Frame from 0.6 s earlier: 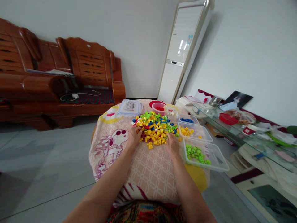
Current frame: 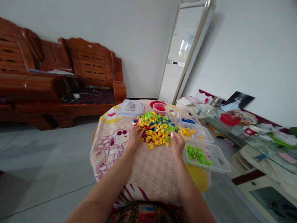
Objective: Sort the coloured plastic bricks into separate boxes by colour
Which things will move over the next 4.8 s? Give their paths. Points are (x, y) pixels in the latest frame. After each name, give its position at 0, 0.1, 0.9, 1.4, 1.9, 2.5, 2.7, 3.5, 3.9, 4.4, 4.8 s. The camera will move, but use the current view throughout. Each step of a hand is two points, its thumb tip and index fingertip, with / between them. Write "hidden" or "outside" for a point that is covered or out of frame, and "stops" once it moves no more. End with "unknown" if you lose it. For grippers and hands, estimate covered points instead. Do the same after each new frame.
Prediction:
right hand: (173, 136)/(171, 132) (172, 132)/(170, 129) (172, 154)/(174, 144) (175, 144)/(175, 136) (174, 142)/(172, 138) (174, 140)/(173, 136) (178, 136)/(179, 129) (173, 140)/(171, 136) (176, 137)/(177, 130) (171, 139)/(168, 134) (169, 140)/(166, 137)

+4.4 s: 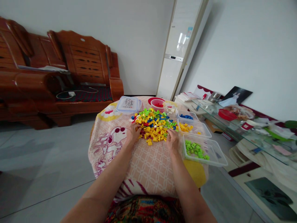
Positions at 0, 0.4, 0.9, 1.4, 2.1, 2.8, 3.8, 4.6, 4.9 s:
yellow plastic brick: hidden hidden hidden hidden hidden hidden (171, 135) (179, 124) hidden
right hand: (169, 135)/(166, 130) (167, 136)/(164, 134) (167, 137)/(165, 133) (167, 136)/(165, 134) (170, 135)/(169, 132) (172, 133)/(170, 131) (170, 137)/(170, 133) (174, 130)/(175, 126) (165, 134)/(163, 131)

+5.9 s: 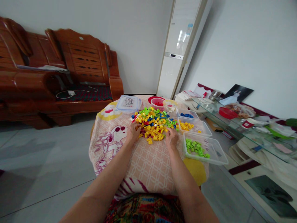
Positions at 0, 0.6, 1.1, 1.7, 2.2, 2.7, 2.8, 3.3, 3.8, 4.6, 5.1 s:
yellow plastic brick: (167, 131) (182, 125) hidden hidden hidden hidden hidden hidden hidden hidden hidden
right hand: (169, 132)/(166, 129) (184, 128)/(185, 123) (172, 134)/(171, 134) (171, 132)/(170, 131) (175, 132)/(178, 126) (163, 132)/(162, 125) (160, 132)/(159, 126) (164, 134)/(161, 132) (169, 133)/(167, 129) (166, 135)/(163, 130) (165, 135)/(164, 130)

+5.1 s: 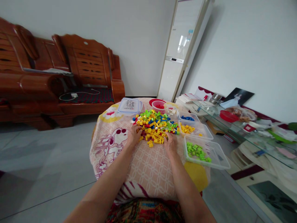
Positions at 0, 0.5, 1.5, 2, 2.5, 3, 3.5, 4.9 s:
right hand: (166, 138)/(165, 133) (165, 137)/(163, 135) (169, 135)/(166, 133) (173, 135)/(171, 132) (176, 132)/(185, 125) (167, 135)/(164, 131) (165, 135)/(164, 132) (167, 138)/(162, 138)

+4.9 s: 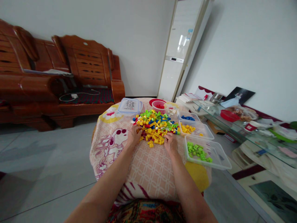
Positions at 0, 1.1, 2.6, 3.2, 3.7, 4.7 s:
right hand: (167, 139)/(162, 138) (169, 136)/(166, 131) (172, 135)/(172, 129) (168, 136)/(165, 132) (164, 137)/(162, 137) (166, 137)/(163, 134)

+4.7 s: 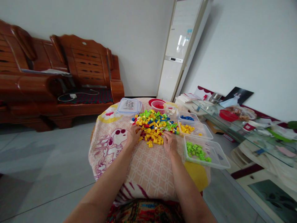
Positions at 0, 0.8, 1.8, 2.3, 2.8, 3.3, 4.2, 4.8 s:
right hand: (166, 137)/(162, 134) (165, 137)/(162, 135) (157, 137)/(155, 136) (168, 137)/(165, 133) (162, 138)/(160, 134) (168, 136)/(166, 133) (174, 135)/(175, 127) (160, 136)/(157, 134)

